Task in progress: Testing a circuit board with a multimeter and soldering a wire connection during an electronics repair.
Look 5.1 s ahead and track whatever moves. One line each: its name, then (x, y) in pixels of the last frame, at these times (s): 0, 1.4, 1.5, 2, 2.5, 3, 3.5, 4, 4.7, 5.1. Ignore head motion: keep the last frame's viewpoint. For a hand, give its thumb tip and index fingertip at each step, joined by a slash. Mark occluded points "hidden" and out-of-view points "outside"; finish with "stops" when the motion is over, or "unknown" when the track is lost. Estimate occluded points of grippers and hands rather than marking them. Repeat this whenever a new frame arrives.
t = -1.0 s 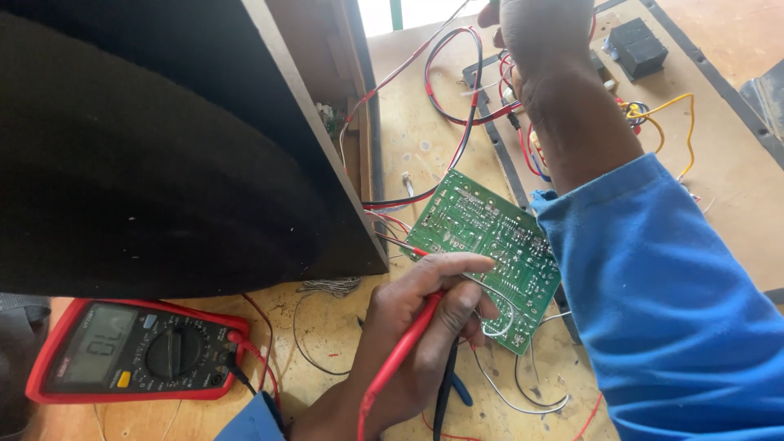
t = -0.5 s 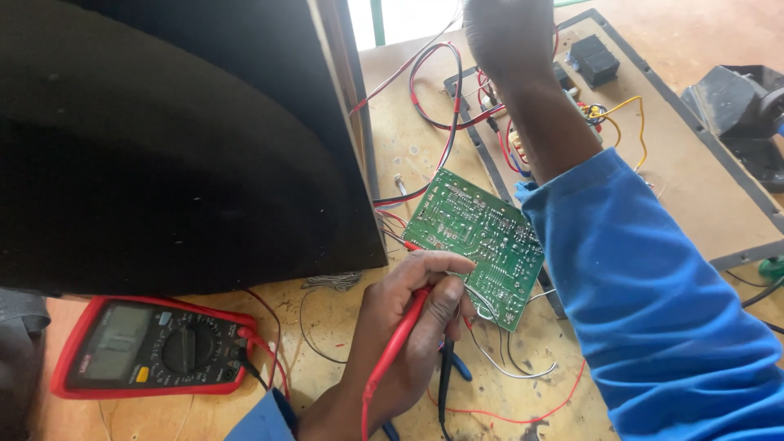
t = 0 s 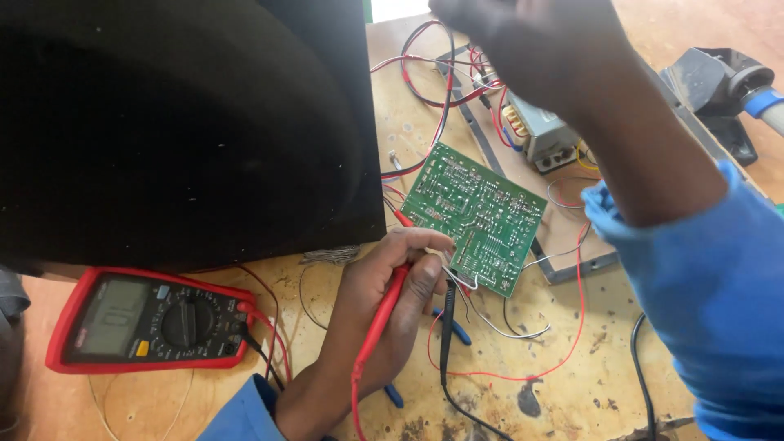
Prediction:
red multimeter probe: (381, 316) (332, 305) (331, 304) (361, 325) (350, 323) (347, 312) (380, 333) (342, 332) (361, 346) (393, 347)
short thin brown wire: hidden (411, 285) (413, 283) (432, 281) (428, 292) (431, 289) (457, 286) (378, 247) (376, 275) (417, 293)
white and grey wire pair: (467, 298) (461, 277) (461, 276) (471, 268) (461, 288) (455, 308) (462, 314) (447, 311) (453, 312) (460, 314)
left hand: (436, 259)/(454, 249) (406, 257)/(421, 238) (409, 255)/(420, 237) (432, 265)/(447, 232) (424, 264)/(434, 255) (425, 272)/(438, 261) (445, 271)/(445, 266) (404, 253)/(406, 255) (410, 281)/(425, 284) (442, 303)/(454, 305)
right hand: (447, 6)/(497, 20) (467, 308)/(495, 306) (475, 311)/(506, 321) (479, 307)/(512, 318) (503, 347)/(520, 339) (496, 345)/(509, 333) (475, 351)/(505, 340) (477, 365)/(504, 350) (482, 365)/(508, 350) (483, 367)/(510, 350)

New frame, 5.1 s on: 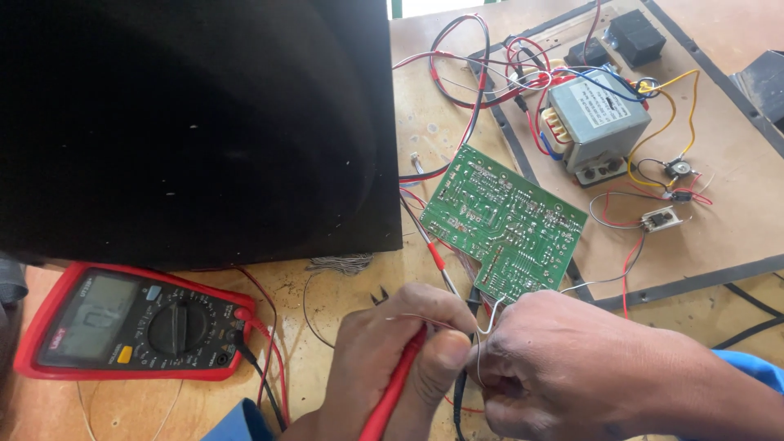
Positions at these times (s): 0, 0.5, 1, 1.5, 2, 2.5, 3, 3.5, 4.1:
red multimeter probe: (394, 386) (389, 393) (361, 396) (362, 392) (364, 395) (369, 390) (373, 391) (386, 404) (407, 402)
short thin brown wire: (429, 320) (440, 307) (398, 278) (402, 270) (403, 267) (403, 268) (433, 276) (464, 307) (469, 304)
white and grey wire pair: (478, 339) (482, 342) (489, 347) (494, 349) (498, 351) (493, 347) (491, 349) (490, 353) (493, 346)
left hand: (459, 339)/(473, 336) (459, 335)/(470, 330) (406, 309)/(432, 301) (408, 298)/(430, 290) (403, 290)/(430, 294) (404, 290)/(429, 287) (423, 293)/(444, 282) (449, 314)/(475, 310) (457, 314)/(472, 318)
right hand: (501, 404)/(534, 387) (508, 409)/(541, 401) (510, 418)/(535, 430) (499, 437)/outside (496, 440)/outside (503, 431)/outside (530, 420)/outside (524, 420)/(537, 426) (505, 372)/(544, 378)

